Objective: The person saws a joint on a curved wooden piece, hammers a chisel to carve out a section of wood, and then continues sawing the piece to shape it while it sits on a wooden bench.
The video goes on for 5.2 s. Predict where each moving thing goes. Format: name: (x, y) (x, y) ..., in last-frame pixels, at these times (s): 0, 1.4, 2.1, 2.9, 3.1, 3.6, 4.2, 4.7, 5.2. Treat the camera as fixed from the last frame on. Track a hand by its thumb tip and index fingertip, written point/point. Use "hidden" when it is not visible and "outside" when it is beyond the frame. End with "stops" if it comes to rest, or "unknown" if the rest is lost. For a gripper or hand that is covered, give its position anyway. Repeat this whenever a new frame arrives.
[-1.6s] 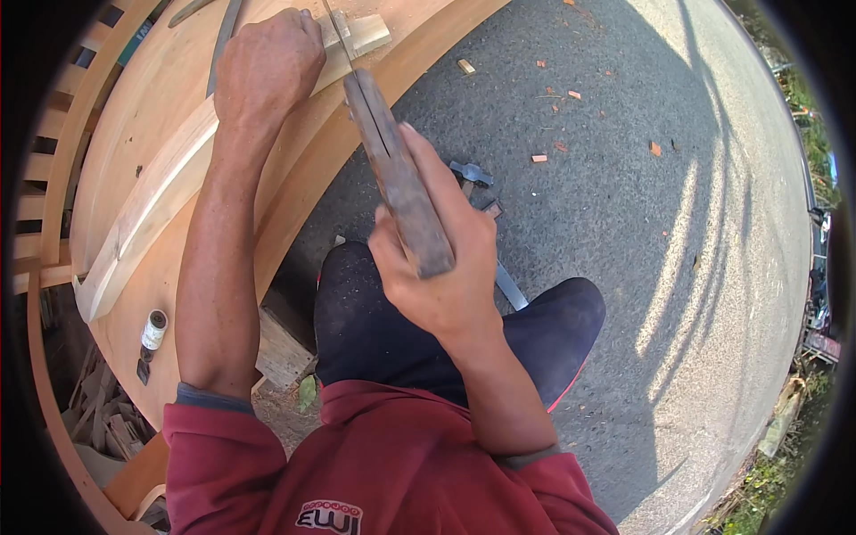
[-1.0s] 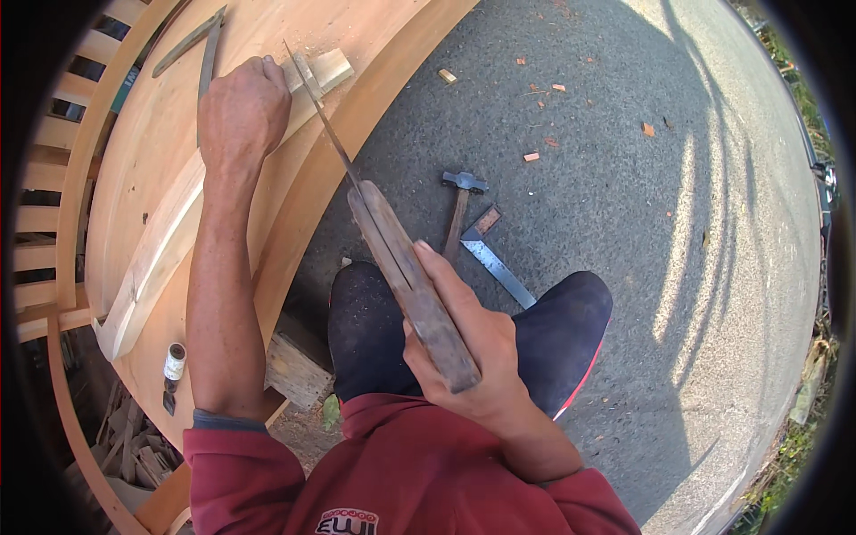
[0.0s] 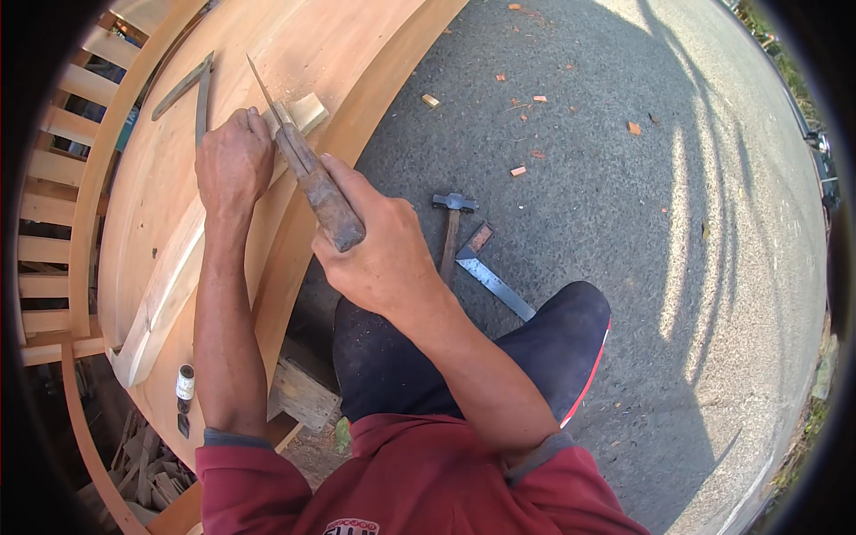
hand saw with wooden handle: (300, 154) (330, 219) (345, 248) (312, 173) (342, 238) (343, 229) (347, 237) (344, 231) (337, 226)
curved pale wooden piece: (187, 238) (198, 243) (195, 245) (206, 249) (203, 252) (199, 245) stops
left hand: (261, 107)/(254, 132) (261, 119)/(256, 147) (261, 122)/(256, 150) (283, 116)/(277, 143) (271, 126)/(266, 151) (268, 119)/(261, 146) (265, 114)/(257, 141) stops
right hand: (341, 250)/(345, 167) (374, 329)/(375, 237) (391, 361)/(396, 264) (358, 267)/(369, 185) (388, 335)/(390, 259) (386, 332)/(389, 252) (388, 328)/(387, 249) (376, 322)/(381, 237) (382, 330)/(385, 249)

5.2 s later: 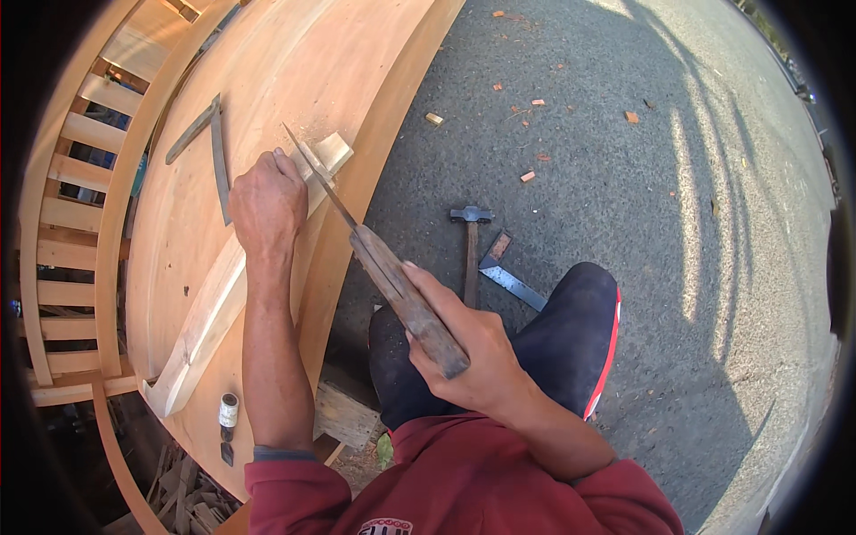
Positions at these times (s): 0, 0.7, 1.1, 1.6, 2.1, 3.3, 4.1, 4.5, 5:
hand saw with wooden handle: (369, 247) (359, 234) (360, 242) (548, 218) (537, 217) (543, 230) stops
hammer with wooden handle: (471, 246) (471, 246) (471, 246) (471, 246) (471, 246) (619, 220) (609, 104) (681, 116) (515, 125)
chisel with white-capped handle: (227, 423) (227, 423) (227, 423) (227, 423) (227, 423) (439, 106) (397, 120) (400, 107) (372, 123)
curved pale wooden piece: (229, 276) (233, 275) (230, 281) (222, 288) (241, 271) (186, 322) stops
left hand: (284, 150)/(280, 174) (287, 160)/(284, 186) (286, 159)/(283, 185) (295, 148)/(284, 163) (204, 386)/(191, 378) (515, 87)/(491, 64) (465, 91)/(440, 76) (461, 74)/(437, 64) (431, 91)/(405, 75)
right hand: (420, 340)/(415, 264) (393, 325)/(395, 250) (403, 333)/(400, 256) (543, 275)/(569, 237) (502, 256)/(509, 228) (609, 207)/(611, 190) (594, 104)/(599, 89) (652, 114)/(662, 95) (524, 134)/(520, 115)

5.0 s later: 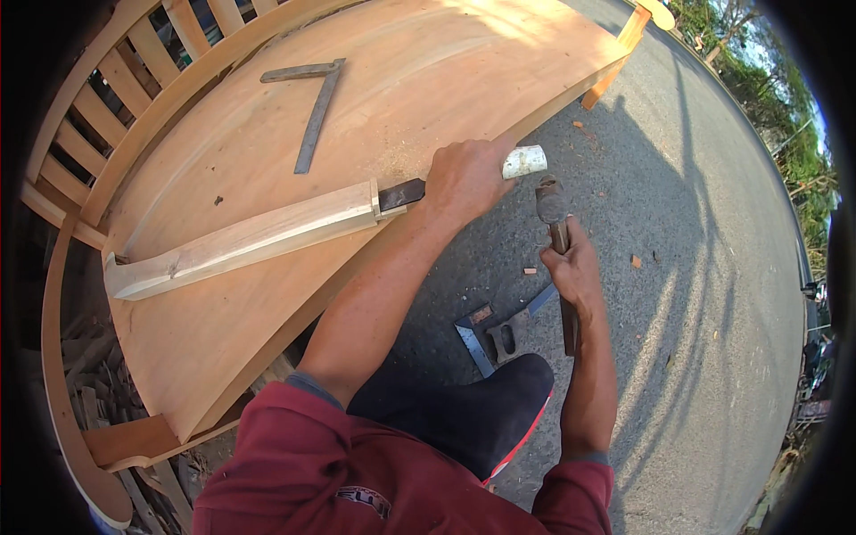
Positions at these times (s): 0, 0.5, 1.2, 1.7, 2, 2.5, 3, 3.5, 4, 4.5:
hammer with wooden handle: (560, 241) (631, 255) (611, 229) (554, 214) (579, 241) (600, 247) (551, 225) (602, 265) (593, 259) (556, 229)
chisel with white-capped handle: (464, 179) (463, 175) (468, 172) (454, 170) (461, 171) (454, 196) (434, 196) (436, 207) (436, 177) (424, 187)
left hand: (516, 182)/(505, 159) (517, 174)/(502, 157) (523, 173)/(510, 152) (511, 171)/(495, 151) (522, 181)/(504, 159) (520, 193)/(498, 171) (504, 196)/(484, 170) (497, 218)/(486, 195) (498, 172)/(481, 150) (484, 189)/(468, 167)
right hand: (556, 244)/(561, 230) (618, 251)/(631, 238) (601, 226)/(614, 216) (554, 217)/(561, 203) (571, 240)/(580, 228) (591, 243)/(604, 231) (546, 226)/(554, 211) (599, 261)/(612, 248) (592, 253)/(606, 245) (552, 230)/(560, 216)

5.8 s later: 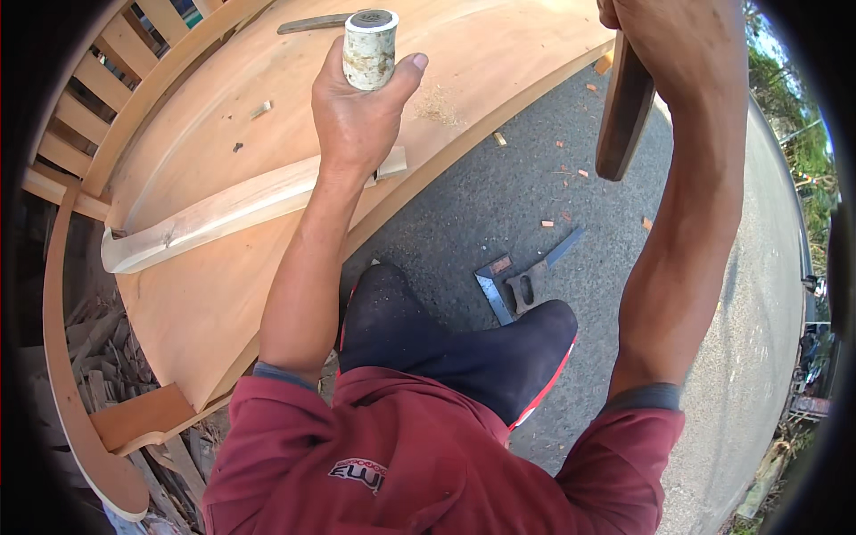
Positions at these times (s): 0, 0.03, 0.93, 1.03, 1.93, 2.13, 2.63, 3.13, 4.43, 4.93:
hand saw with wooden handle: (540, 270) (540, 270) (540, 270) (540, 270) (540, 270) (540, 270) (540, 270) (534, 263) (517, 223) (521, 223)
hammer with wooden handle: (629, 94) (613, 93) (617, 79) (633, 67) (654, 156) (562, 215) (482, 274) (497, 257) stops
chisel with white-capped handle: (368, 70) (366, 70) (351, 61) (360, 57) (488, 127) (411, 297) (219, 289) (207, 302) stops
curved pale wooden piece: (247, 203) (247, 203) (247, 203) (247, 203) (247, 203) (247, 203) (247, 203) (234, 209) (273, 188) (278, 186)
left hand: (408, 61)/(381, 59) (408, 62)/(382, 59) (404, 41)/(377, 42) (412, 41)/(385, 41) (532, 148)/(510, 110) (460, 313)/(460, 281) (238, 302)/(234, 266) (371, 190)/(346, 146) (435, 127)/(424, 128) (437, 127)/(425, 130)

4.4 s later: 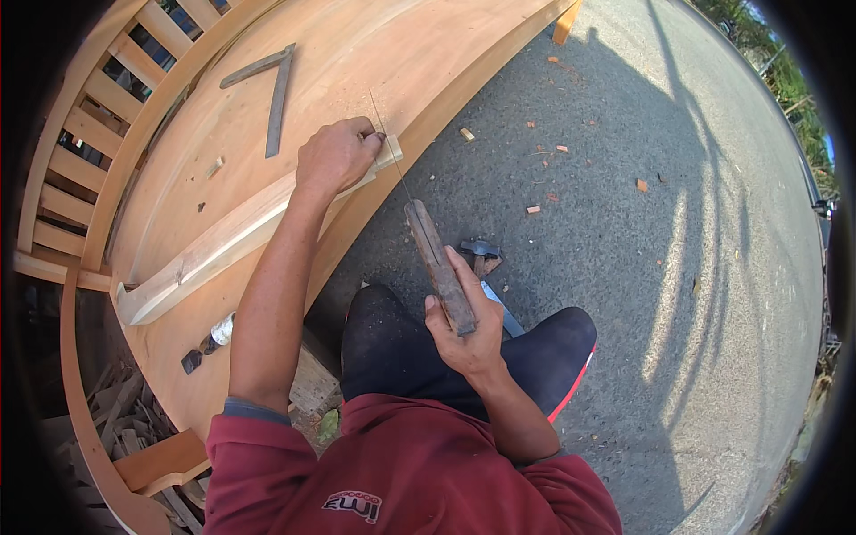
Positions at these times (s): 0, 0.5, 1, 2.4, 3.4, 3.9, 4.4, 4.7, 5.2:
hand saw with wooden handle: (420, 225) (424, 233) (426, 233) (432, 244) (409, 191) (432, 250) (423, 253) (415, 207) (428, 235)
curved pale wooden piece: (243, 231) (250, 225) (255, 222) (263, 214) (264, 214) (261, 215) (239, 229) (255, 221) (262, 215)
left hand: (376, 138)/(370, 142) (378, 138)/(372, 143) (380, 138)/(372, 145) (380, 136)/(368, 144) (374, 127)/(364, 133) (343, 118)/(345, 122) (347, 116)/(349, 122) (371, 129)/(359, 141) (372, 135)/(359, 143)
right hand: (433, 304)/(455, 249) (438, 312)/(458, 251) (439, 318)/(456, 256) (430, 309)/(453, 242) (424, 285)/(439, 223) (444, 320)/(463, 253) (447, 332)/(466, 273) (431, 294)/(450, 232) (434, 302)/(451, 235)

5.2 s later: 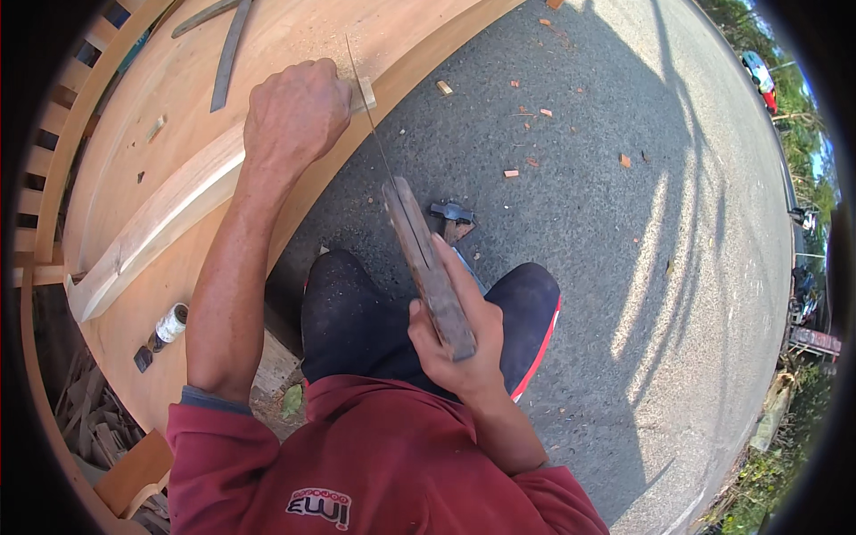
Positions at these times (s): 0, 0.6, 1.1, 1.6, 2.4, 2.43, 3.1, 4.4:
hand saw with wooden handle: (403, 207) (402, 223) (378, 156) (381, 175) (388, 204) (399, 235) (384, 195) (364, 141)
curved pale wooden piece: (195, 191) (192, 194) (200, 182) (195, 185) (198, 180) (196, 183) (200, 181) (204, 175)
right hand: (409, 291)/(433, 211) (408, 297)/(429, 228) (391, 258)/(410, 176) (390, 293)/(424, 211) (405, 305)/(430, 235) (414, 326)/(441, 260) (393, 283)/(421, 217) (379, 257)/(404, 182)

